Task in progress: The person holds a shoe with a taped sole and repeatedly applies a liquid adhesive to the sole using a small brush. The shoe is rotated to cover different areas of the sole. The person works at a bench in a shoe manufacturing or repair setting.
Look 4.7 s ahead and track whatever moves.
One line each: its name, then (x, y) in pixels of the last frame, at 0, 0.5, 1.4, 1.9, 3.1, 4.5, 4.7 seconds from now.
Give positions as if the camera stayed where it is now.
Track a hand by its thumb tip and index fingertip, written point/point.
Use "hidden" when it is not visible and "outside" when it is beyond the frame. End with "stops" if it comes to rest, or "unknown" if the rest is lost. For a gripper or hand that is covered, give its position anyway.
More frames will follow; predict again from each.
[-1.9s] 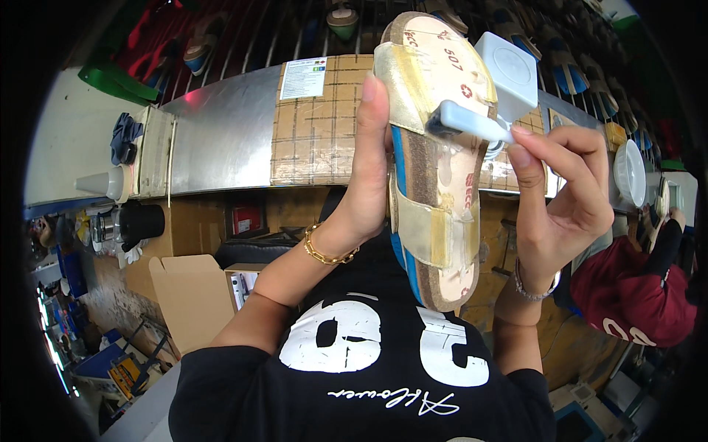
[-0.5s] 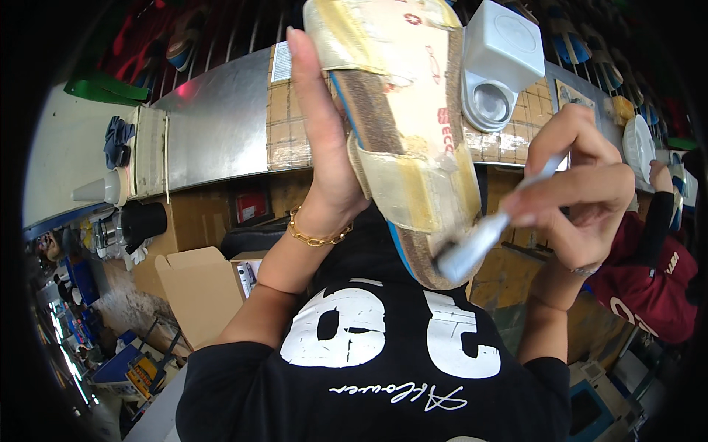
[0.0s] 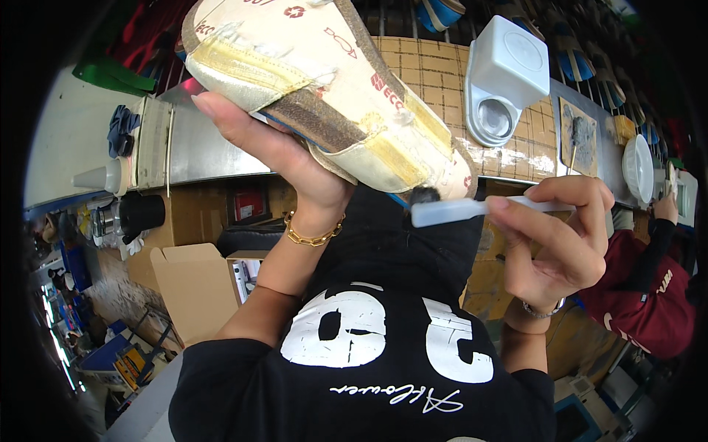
pale blue adhesive brush: (478, 207) (474, 223) (461, 230) (471, 148) (534, 155) (535, 170) (531, 152)
cream-strapped cork sandal on blue last: (337, 97) (353, 109) (402, 132) (394, 125) outside stops
left hand: (189, 130)/(232, 39) (219, 71)/(312, 19) (320, 28)/(426, 31) (312, 30)/(411, 36) (287, 3)/(319, 6) (458, 140)/(468, 123) (462, 141)/(473, 121)
right hand: (491, 225)/(494, 202) (492, 226)/(489, 204) (475, 228)/(473, 216) (490, 146)/(489, 125) (530, 159)/(512, 152) (472, 138)/(469, 120) (473, 131)/(463, 116)

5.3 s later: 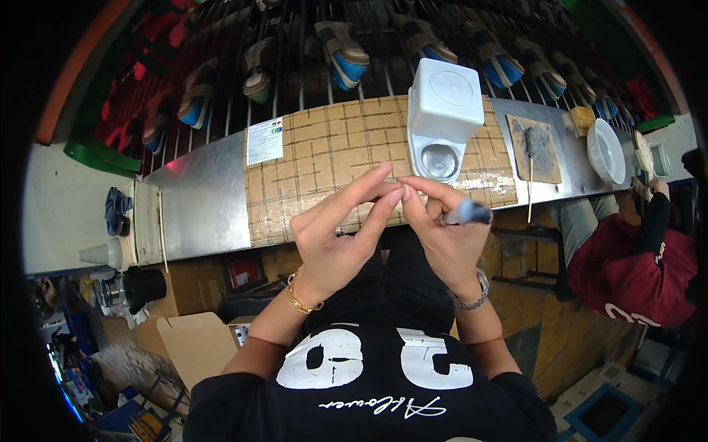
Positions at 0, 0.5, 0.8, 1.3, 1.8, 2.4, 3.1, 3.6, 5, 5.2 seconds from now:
pale blue adhesive brush: (458, 215) (481, 203) (476, 214) (457, 190) (464, 189) (457, 187) (449, 194) (446, 199) (463, 165) (473, 158)
cream-strapped cork sandal on blue last: (343, 54) (343, 54) (343, 54) (343, 54) (343, 54) (343, 54) (343, 54) (343, 54) (326, 107) (327, 110)
left hand: (389, 198)/(382, 161) (410, 213)/(404, 174) (404, 217)/(404, 196) (387, 192)/(399, 190) (399, 197)/(401, 179) (391, 204)/(386, 190) (387, 212)/(384, 199) (307, 152)/(311, 188) (344, 134)/(332, 96) (370, 145)/(330, 106)
right hand: (404, 193)/(403, 176) (412, 195)/(406, 175) (414, 201)/(418, 172) (411, 186)/(392, 176) (414, 180)/(403, 166) (407, 185)/(397, 179) (401, 198)/(387, 189) (411, 210)/(402, 192) (474, 169)/(475, 160) (481, 168)/(483, 158)

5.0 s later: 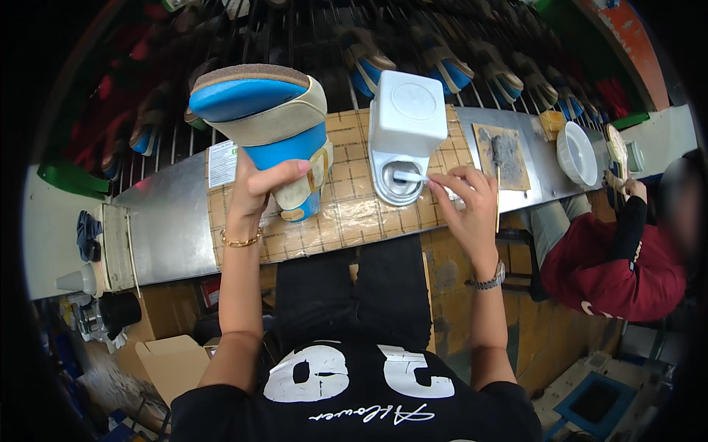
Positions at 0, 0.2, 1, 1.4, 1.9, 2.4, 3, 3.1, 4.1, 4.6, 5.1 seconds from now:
pale blue adhesive brush: (426, 179) (436, 173) (428, 190) (479, 160) (443, 182) (464, 189) (451, 230) (448, 250) (428, 223) (421, 277) (404, 311)
cream-strapped cork sandal on blue last: (277, 135) (275, 140) (267, 260) (338, 245) (372, 238) (380, 246) (371, 255) (371, 256) (351, 228) (331, 240) (334, 249)
left hand: (299, 157)/(288, 116) (326, 168)/(286, 127) (317, 260)/(264, 193) (331, 223)/(324, 173) (326, 216)/(315, 162) (318, 225)/(300, 168) (346, 248)/(320, 175) (350, 248)/(324, 175) (277, 205)/(241, 161) (300, 224)/(254, 175) (300, 217)/(260, 157)
right hand: (437, 183)/(438, 174) (444, 182)/(446, 172) (434, 188)/(431, 191) (479, 172)/(487, 156) (453, 190)/(460, 171) (479, 196)/(489, 176) (466, 235)/(469, 210) (468, 248)/(468, 223) (443, 227)/(446, 207) (430, 277)/(434, 258) (417, 297)/(418, 277)

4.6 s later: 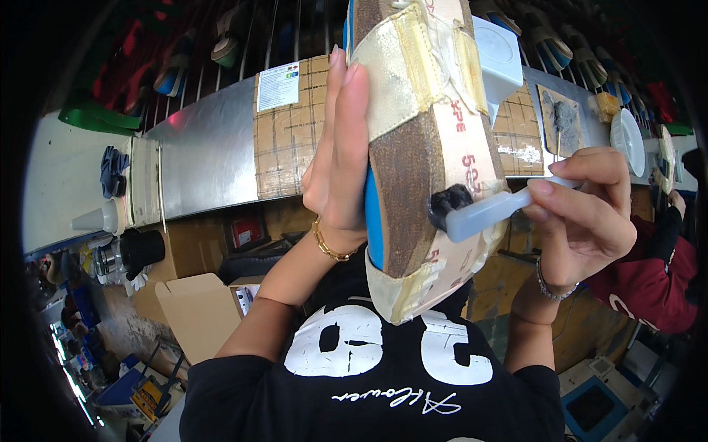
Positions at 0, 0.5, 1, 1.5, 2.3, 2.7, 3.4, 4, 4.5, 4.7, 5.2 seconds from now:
pale blue adhesive brush: (511, 203) (490, 240) (475, 182) (487, 184) (484, 231) (473, 276) (436, 281) (459, 232) (471, 236) (473, 226) (497, 129)
cream-strapped cork sandal on blue last: (426, 144) (430, 152) (408, 123) (418, 135) (429, 157) (422, 162) (402, 147) (391, 158) (377, 166) (372, 167) (334, 138)
left hand: (378, 133)/(335, 69) (381, 125)/(342, 55) (411, 99)/(336, 44) (410, 99)/(345, 43) (421, 123)/(370, 45) (423, 131)/(371, 45) (395, 114)/(354, 47) (406, 126)/(378, 61) (372, 120)/(375, 68) (376, 125)/(361, 69) (214, 126)/(317, 69)
right hand: (516, 208)/(532, 181) (503, 227)/(513, 199) (486, 187)/(495, 161) (488, 192)/(505, 166) (486, 239)/(500, 208) (480, 270)/(494, 249) (461, 272)/(453, 261) (465, 243)/(473, 216) (480, 238)/(484, 211) (481, 230)/(485, 202) (510, 138)/(511, 129)

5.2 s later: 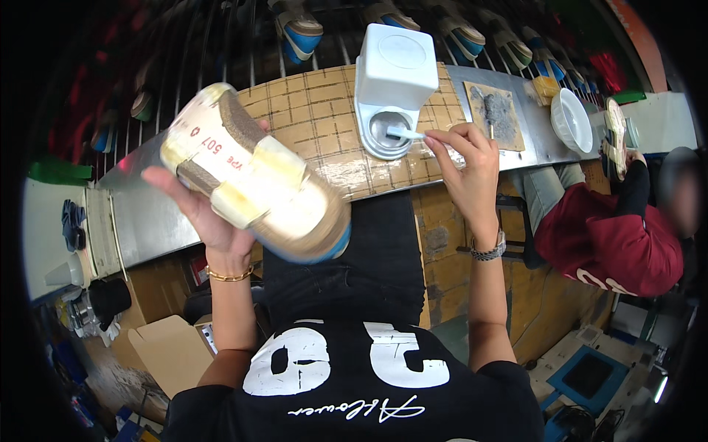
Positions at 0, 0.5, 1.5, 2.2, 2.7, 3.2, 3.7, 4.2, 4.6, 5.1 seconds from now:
pale blue adhesive brush: (420, 136) (417, 137) (415, 148) (419, 183) (400, 221) (368, 158) (384, 176) (383, 206) (385, 224) (389, 216)
cream-strapped cork sandal on blue last: (254, 175) (277, 183) (352, 186) (347, 203) (336, 207) (310, 194) (314, 205) (303, 205) (301, 203) (277, 201)
left hand: (147, 180)/(233, 109) (200, 155)/(269, 124) (280, 200)/(368, 166) (273, 186)/(374, 146) (209, 141)/(338, 96) (207, 127)/(328, 93) (202, 129)/(334, 95) (187, 134)/(318, 89) (182, 139)/(283, 84) (171, 193)/(198, 104)
right hand: (434, 143)/(435, 133) (429, 138)/(424, 149) (435, 151)/(441, 127) (435, 188)/(434, 162) (433, 215)/(426, 189) (388, 165)/(388, 145) (405, 175)/(402, 154) (407, 211)/(393, 183) (406, 224)/(396, 196) (402, 214)/(398, 188)

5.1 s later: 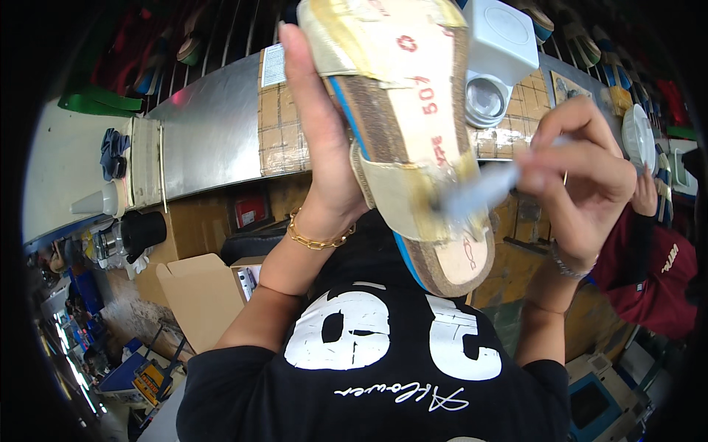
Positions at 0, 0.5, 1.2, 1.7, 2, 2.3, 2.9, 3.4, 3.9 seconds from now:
pale blue adhesive brush: (503, 179) (484, 201) (477, 250) (478, 248) (473, 231) (466, 226) (450, 103) (524, 127) (505, 103)
cream-strapped cork sandal on blue last: (404, 130) (333, 93) (379, 116) hidden hidden hidden (342, 111) (233, 10) (243, 7)
left hand: (262, 100)/(303, 19) (189, 126)/(220, 42) (255, 43)/(375, 10) unknown
right hand: (517, 180)/(518, 152) (502, 210)/(507, 185) (494, 238)/(495, 222) (494, 235)/(495, 224) (484, 226)/(487, 210) (476, 236)/(474, 214) (474, 102)/(470, 87) (523, 133)/(526, 120) (502, 114)/(495, 100)

